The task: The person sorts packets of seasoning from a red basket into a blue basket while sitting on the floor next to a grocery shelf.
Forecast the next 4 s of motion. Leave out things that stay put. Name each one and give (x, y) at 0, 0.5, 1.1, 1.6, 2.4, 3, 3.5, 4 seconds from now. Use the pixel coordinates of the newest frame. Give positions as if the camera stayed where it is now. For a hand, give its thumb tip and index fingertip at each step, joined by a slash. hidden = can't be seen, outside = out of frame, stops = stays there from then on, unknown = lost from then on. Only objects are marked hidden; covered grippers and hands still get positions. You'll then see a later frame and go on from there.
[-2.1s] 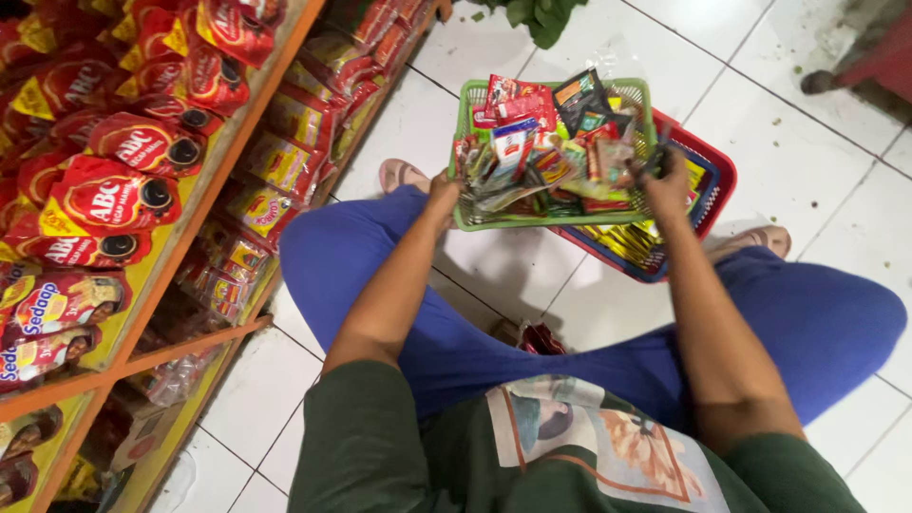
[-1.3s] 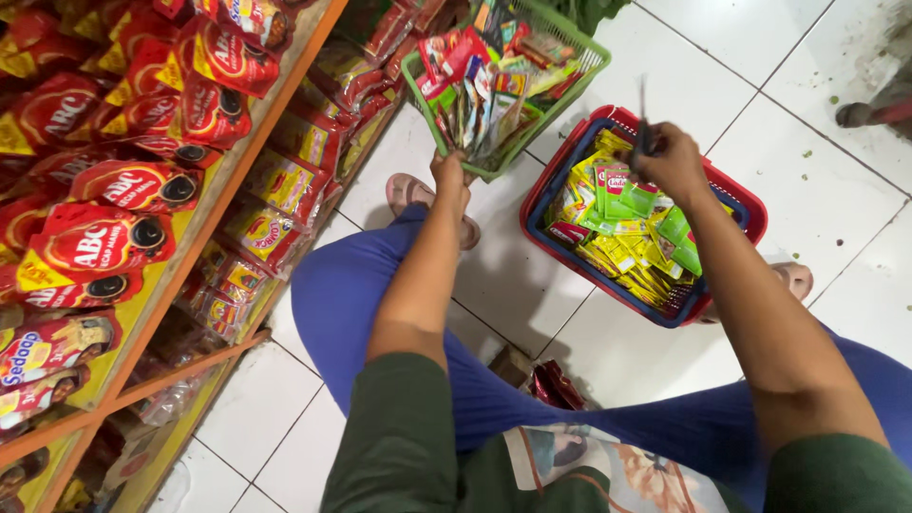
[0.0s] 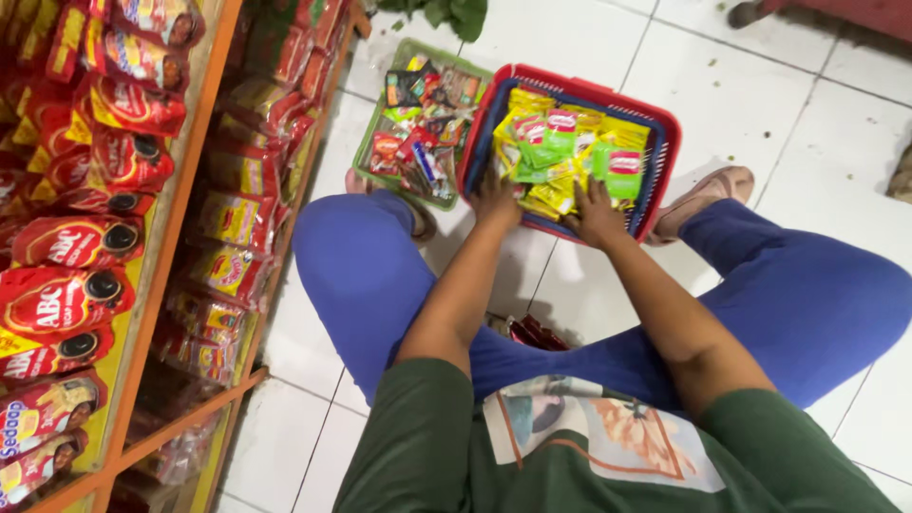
blue plastic basket: (567, 155) (569, 166) (578, 165) (583, 159) (546, 186) (545, 182) (551, 168) (554, 163)
left hand: (517, 204)/(506, 173) (518, 232)/(503, 206) (494, 178)/(482, 167) (498, 170)/(484, 166) (452, 185)/(437, 191) (455, 203)/(446, 209) (461, 186)/(455, 189) (466, 192)/(454, 187)
right hand: (563, 221)/(578, 181) (628, 194)/(639, 181) (641, 201)/(653, 202) (657, 188)/(665, 190) (630, 187)/(640, 190) (615, 191)/(612, 196) (625, 180)/(628, 181) (603, 198)/(613, 141)

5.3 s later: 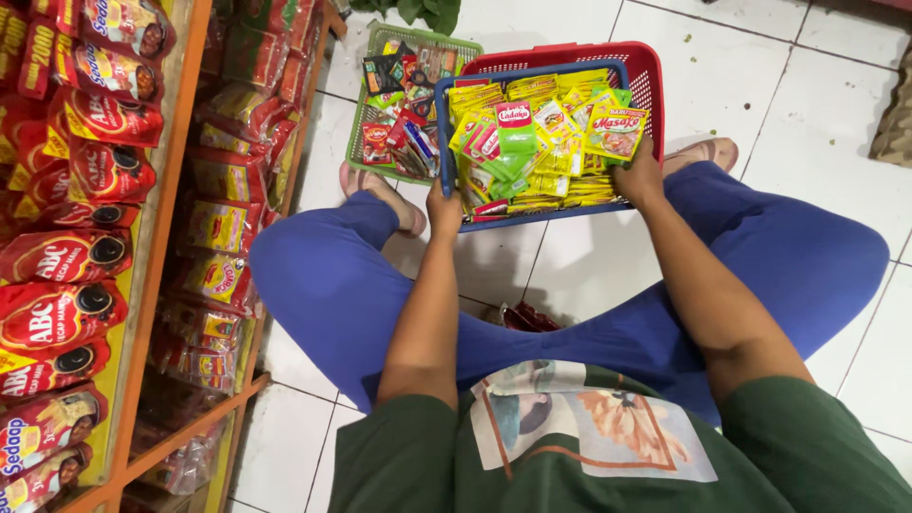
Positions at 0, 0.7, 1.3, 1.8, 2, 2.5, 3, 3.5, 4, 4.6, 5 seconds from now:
blue plastic basket: (536, 145) (528, 148) (565, 148) (571, 133) (570, 131) (568, 131) (570, 121) (545, 121) (494, 135) (481, 135) (458, 133)
left hand: (454, 191)/(453, 176) (480, 109)/(477, 98) (485, 78)/(487, 87) (490, 39)/(500, 60) (491, 32)/(492, 76) (488, 10)/(485, 61) outside/(487, 27) (440, 61)/(405, 33) (412, 185)/(400, 177) (416, 174)/(368, 145) (448, 193)/(422, 167)
right hand: (616, 168)/(638, 139) (561, 162)/(570, 139) (564, 126)/(586, 132) (569, 97)/(593, 107) (569, 89)/(596, 104) (572, 67)/(591, 83) (580, 49)/(601, 65) (551, 108)/(586, 104) (511, 217)/(509, 199) (572, 169)/(583, 143) (541, 173)/(551, 142)

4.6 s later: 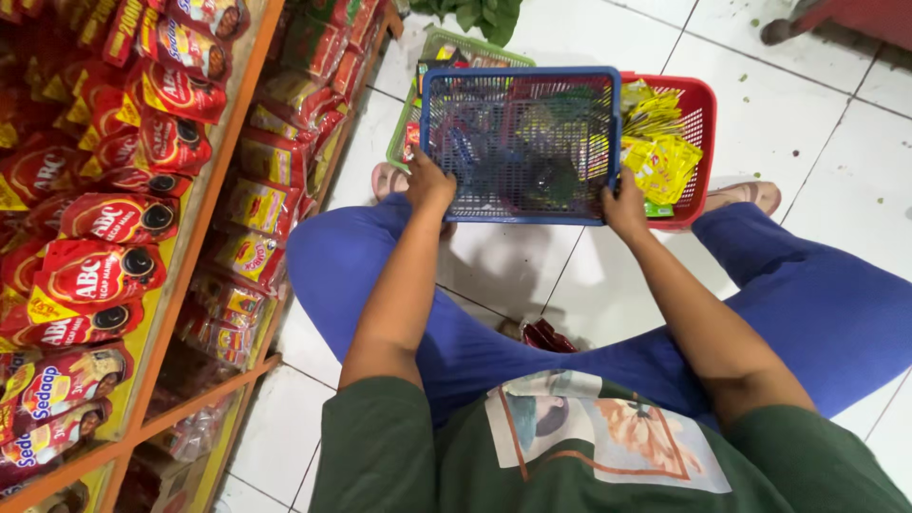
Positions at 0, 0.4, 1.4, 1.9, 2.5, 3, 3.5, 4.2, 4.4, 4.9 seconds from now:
blue plastic basket: (519, 145) (497, 141) (511, 145) (508, 138) (499, 143) (503, 151) stops
bunch of yellow seasoning sachets: hidden hidden (634, 150) (640, 176) (656, 109) (623, 103) (579, 111) (599, 112) (599, 116) (621, 117)
left hand: (451, 176)/(408, 144) (481, 198)/(457, 170) (542, 204)/(535, 166) (551, 232)/(543, 202) (583, 174)/(561, 158) (572, 199)/(567, 195) (569, 111)/(586, 106) (570, 123)/(585, 110) (577, 122)/(590, 127) (565, 97)/(543, 73)
right hand: (604, 188)/(618, 163) (573, 188)/(587, 158) (652, 169)/(659, 145) (643, 199)/(650, 188) (673, 119)/(669, 124) (635, 115)/(629, 111) (620, 140)/(609, 111) (596, 148)/(631, 83) (586, 146)/(632, 84) (665, 102)/(613, 89)

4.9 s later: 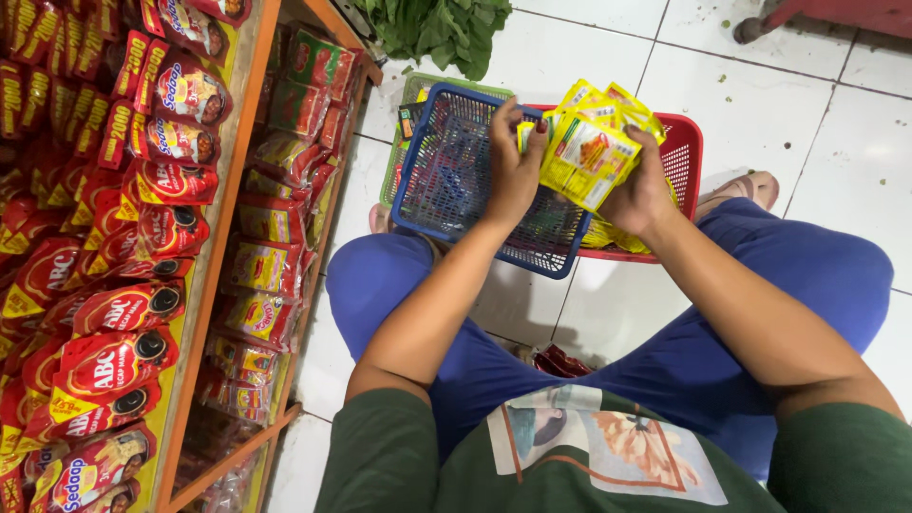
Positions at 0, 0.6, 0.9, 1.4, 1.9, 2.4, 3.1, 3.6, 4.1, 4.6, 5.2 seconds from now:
bunch of yellow seasoning sachets: (596, 143) (613, 129) (600, 129) (611, 112) (612, 120) (615, 107) (536, 150) (569, 117) (575, 115) (585, 117) (550, 133)
left hand: (539, 130)/(516, 109) (526, 132)/(530, 119) (543, 138)/(557, 140) (541, 130)/(546, 99) (564, 143)/(521, 102) (530, 135)/(539, 121) (493, 147)/(519, 137) (515, 141)/(513, 119) (529, 142)/(532, 123) (531, 141)/(529, 118) (517, 136)/(518, 112)
right hand: (633, 127)/(583, 117) (610, 163)/(605, 126) (596, 157)/(593, 150) (608, 133)/(616, 108) (594, 149)/(603, 116) (605, 139)/(618, 108) (561, 200)/(548, 152) (620, 113)/(623, 86) (618, 116)/(625, 91) (653, 98)/(667, 68) (572, 156)/(572, 148)

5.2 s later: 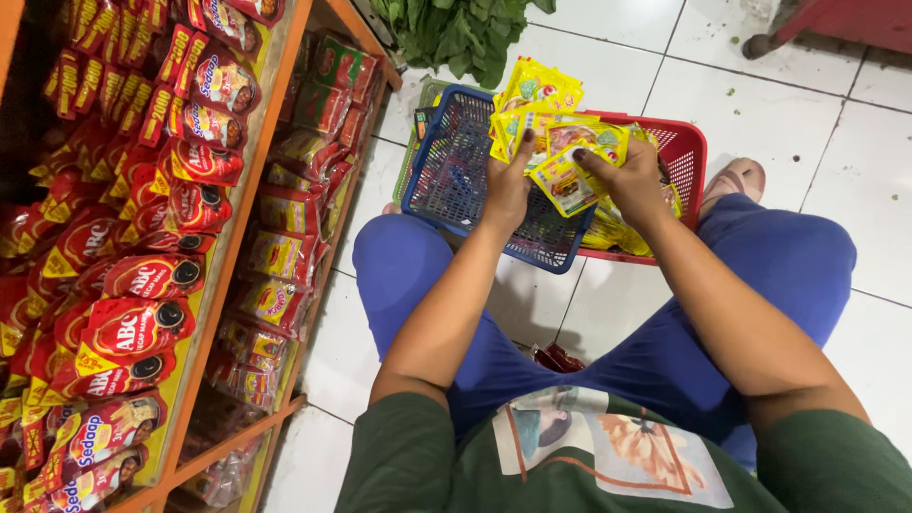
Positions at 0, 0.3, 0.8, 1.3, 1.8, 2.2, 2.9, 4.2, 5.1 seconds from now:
bunch of yellow seasoning sachets: (560, 135) (543, 118) (535, 122) (578, 138) (565, 168) (556, 154) (572, 155) (569, 139) (574, 134)
left hand: (529, 136)/(530, 114) (505, 132)/(512, 115) (518, 137)/(516, 118) (546, 151)/(563, 142) (552, 151)/(563, 145) (533, 142)/(539, 134) (537, 145)/(544, 134) (548, 147)/(547, 124) (531, 144)/(529, 127)
right hand: (581, 158)/(580, 151) (605, 153)/(606, 134) (600, 174)/(583, 149) (592, 145)/(582, 130) (579, 153)/(589, 129) (578, 171)/(598, 118) (625, 144)/(610, 101) (588, 145)/(597, 125) (655, 103)/(669, 74)

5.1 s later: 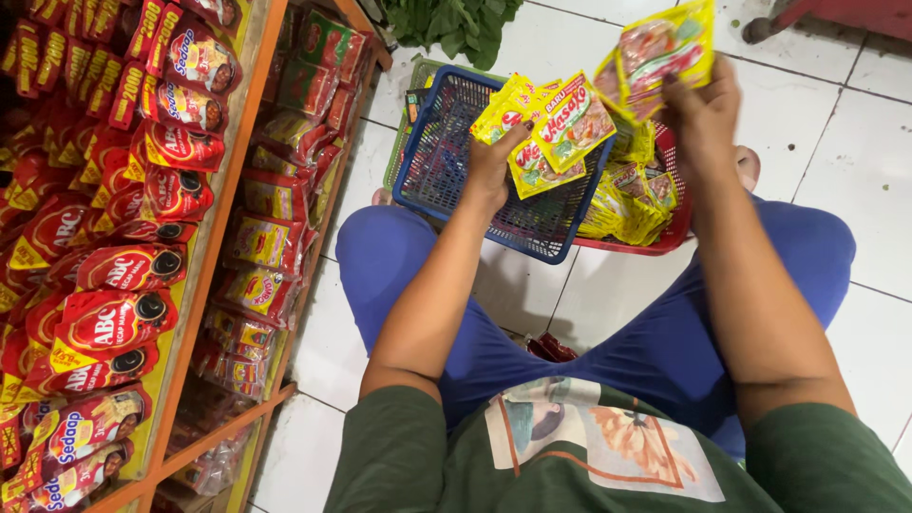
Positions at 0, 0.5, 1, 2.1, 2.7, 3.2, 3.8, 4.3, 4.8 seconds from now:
bunch of yellow seasoning sachets: (570, 120) (550, 165) (563, 140) (570, 128) (548, 138) (571, 134) (560, 142) (564, 142) (604, 115)
left hand: (526, 130)/(523, 112) (544, 157)/(547, 137) (519, 130)/(523, 120) (527, 131)/(536, 113) (510, 124)/(523, 110) (542, 133)/(535, 102) (536, 133)/(536, 113) (544, 139)/(554, 135) (540, 136)/(545, 123)
right hand: (654, 86)/(669, 56) (586, 176)/(580, 145) (624, 143)/(616, 105) (595, 141)/(602, 117) (544, 169)/(554, 138) (598, 167)/(599, 124) (572, 188)/(573, 122) (576, 180)/(581, 134) (652, 117)/(660, 67)

